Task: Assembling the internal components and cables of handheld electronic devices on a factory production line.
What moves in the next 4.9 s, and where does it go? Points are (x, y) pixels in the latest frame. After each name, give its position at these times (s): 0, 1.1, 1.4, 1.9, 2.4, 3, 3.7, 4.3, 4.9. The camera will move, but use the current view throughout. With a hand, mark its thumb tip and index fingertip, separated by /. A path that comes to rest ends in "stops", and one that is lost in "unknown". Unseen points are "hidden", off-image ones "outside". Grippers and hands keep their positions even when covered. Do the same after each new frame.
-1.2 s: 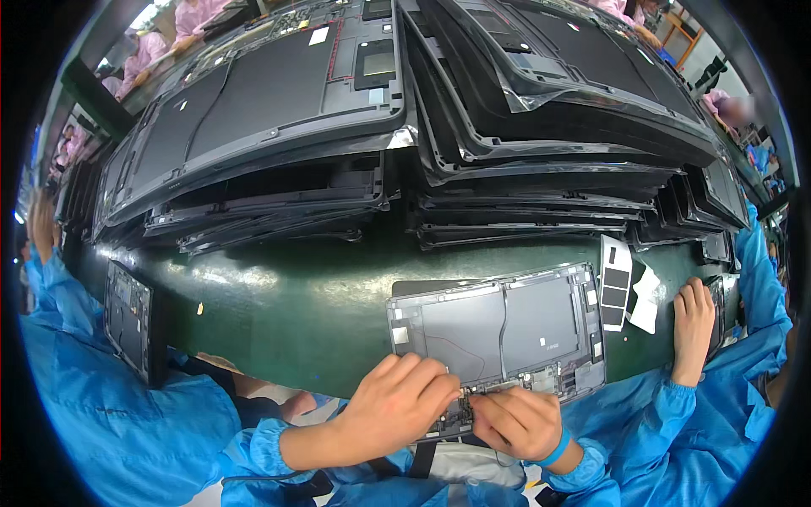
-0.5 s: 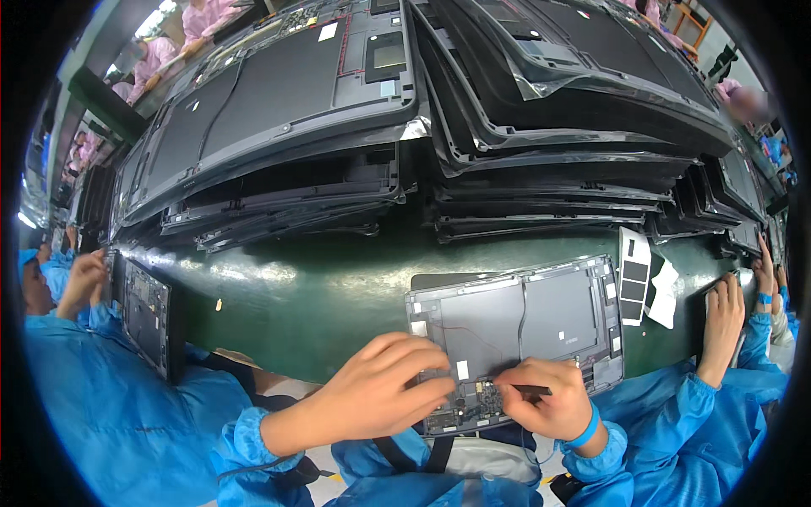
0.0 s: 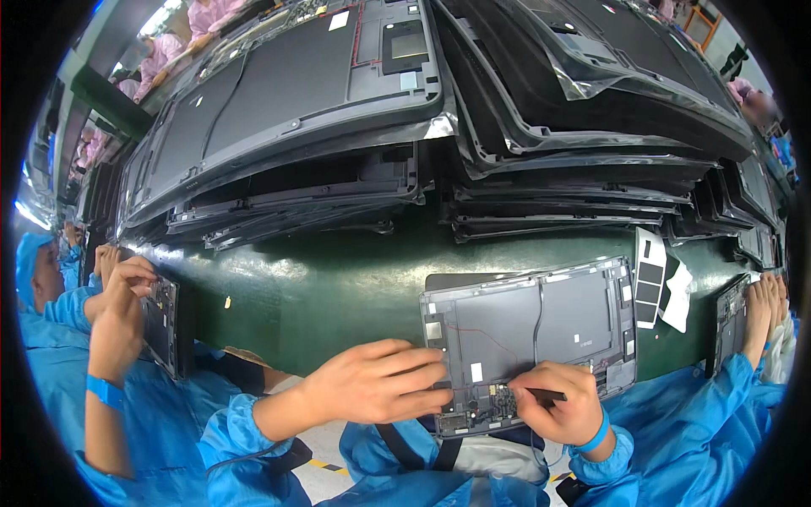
black pry stick: (542, 394) hidden hidden (494, 317) (495, 312) (498, 311) (508, 363) (503, 390) hidden
thin red and black wire: (484, 335) (471, 334) (471, 331) (461, 329) (460, 328) (463, 329) (470, 339) hidden hidden
left hand: (433, 405)/(444, 388) (431, 345)/(438, 328) (434, 340)/(441, 323) (433, 340)/(444, 326) (436, 337)/(443, 327) (433, 340)/(443, 330) (438, 335)/(447, 325) (446, 378)/(468, 348) (453, 387)/(475, 359)
right hand: (516, 393)/(516, 386) (481, 351)/(476, 338) (484, 344)/(478, 333) (475, 332)/(467, 321) (475, 329)/(466, 318) (480, 329)/(471, 318) (486, 358)/(495, 357) (480, 385)/(494, 379) (505, 365)/(514, 371)

